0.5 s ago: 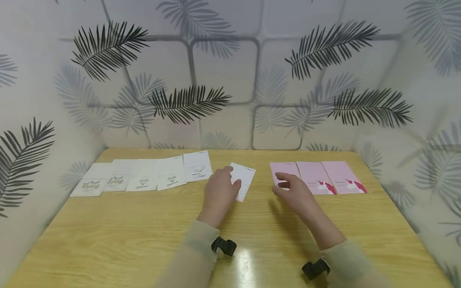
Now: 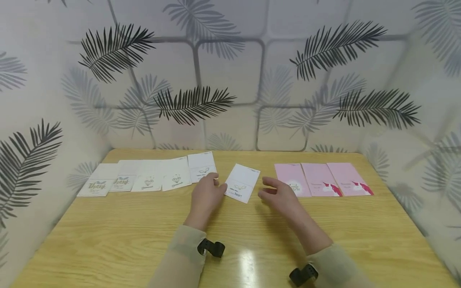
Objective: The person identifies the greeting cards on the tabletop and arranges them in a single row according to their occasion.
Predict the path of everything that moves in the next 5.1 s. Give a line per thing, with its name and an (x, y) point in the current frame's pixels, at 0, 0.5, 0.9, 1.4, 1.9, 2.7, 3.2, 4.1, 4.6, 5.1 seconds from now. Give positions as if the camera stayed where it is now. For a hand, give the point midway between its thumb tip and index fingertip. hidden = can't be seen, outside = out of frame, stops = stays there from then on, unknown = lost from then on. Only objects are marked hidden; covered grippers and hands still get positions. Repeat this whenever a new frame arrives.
white card with gold heart and dark lettering: (242, 183) (242, 183) (241, 183) (242, 183) (240, 183) (241, 181) (243, 180) (263, 170) stops
left hand: (224, 177) (223, 184) (226, 184) (226, 185) (226, 185) (226, 185) (228, 184) (246, 177) (248, 174) (249, 178)
right hand: (259, 182) (253, 184) (253, 184) (253, 183) (252, 182) (251, 181) (251, 182) (275, 172) (276, 174) (276, 178)

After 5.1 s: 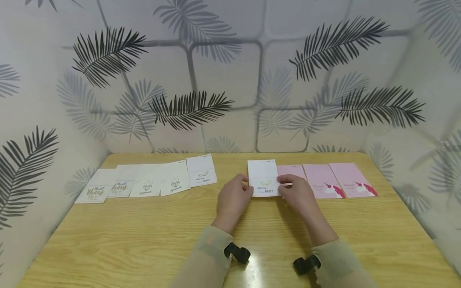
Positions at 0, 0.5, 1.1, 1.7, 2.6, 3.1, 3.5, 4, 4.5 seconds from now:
left hand: (250, 182) (250, 185) (251, 187) (251, 187) (252, 188) (252, 189) (252, 188) (237, 179) (206, 176)
right hand: (277, 181) (276, 186) (277, 187) (273, 188) (273, 188) (273, 188) (273, 186) (269, 178) (246, 176)

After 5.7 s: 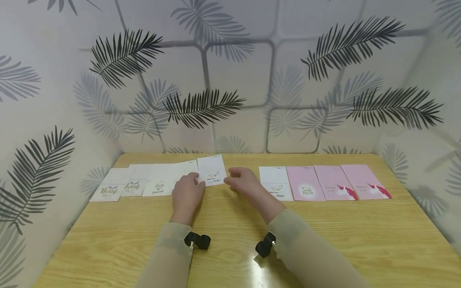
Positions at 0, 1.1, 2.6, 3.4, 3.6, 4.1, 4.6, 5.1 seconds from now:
white card with gold heart and dark lettering: (212, 170) (212, 168) (223, 165) (244, 173) (245, 176) (245, 179) (245, 181) (245, 183)
left hand: (204, 176) (205, 177) (213, 173) (232, 179) (233, 181) (233, 183) stops
right hand: (229, 172) (227, 171) (238, 171) (259, 179) (260, 182) (259, 184) stops

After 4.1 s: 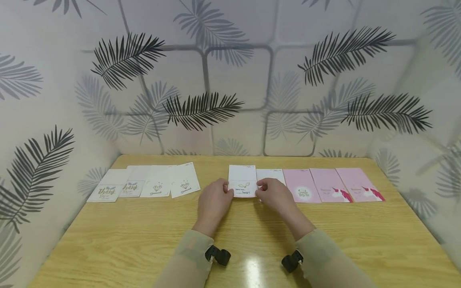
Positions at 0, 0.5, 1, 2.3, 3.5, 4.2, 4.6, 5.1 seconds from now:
left hand: (231, 185) (232, 186) (232, 187) (231, 189) (191, 181) (177, 181) (178, 183) (179, 185)
right hand: (257, 186) (257, 187) (256, 188) (255, 196) (229, 188) (207, 181) (202, 179) (202, 178)

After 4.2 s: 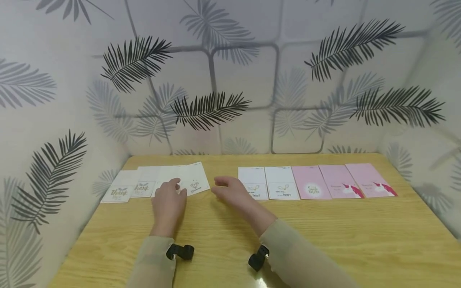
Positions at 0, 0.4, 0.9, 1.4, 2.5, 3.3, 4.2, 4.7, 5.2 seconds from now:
cream card with gold heart design: (194, 178) (194, 178) (193, 178) (193, 178) (192, 177) (202, 172) (224, 177) (223, 179) (222, 181)
left hand: (187, 181) (187, 182) (188, 185) (188, 185) (189, 184) (193, 177) (213, 179) stops
right hand: (216, 180) (211, 178) (211, 177) (211, 177) (210, 175) (218, 176) (239, 181) (239, 185) (237, 188)

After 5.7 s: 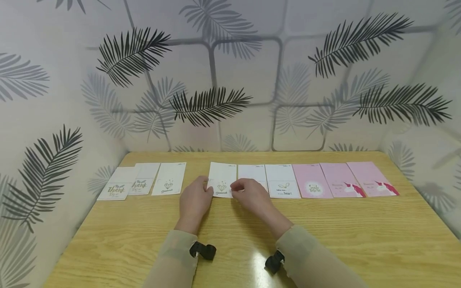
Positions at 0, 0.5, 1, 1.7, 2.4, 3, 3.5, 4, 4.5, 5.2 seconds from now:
left hand: (212, 181) (212, 182) (213, 182) (213, 182) (208, 176) (174, 174) (161, 177) (160, 180) (163, 184) (163, 184)
right hand: (233, 187) (234, 187) (234, 187) (235, 187) (229, 184) (205, 183) (191, 183) (186, 183) (185, 182) (183, 181)

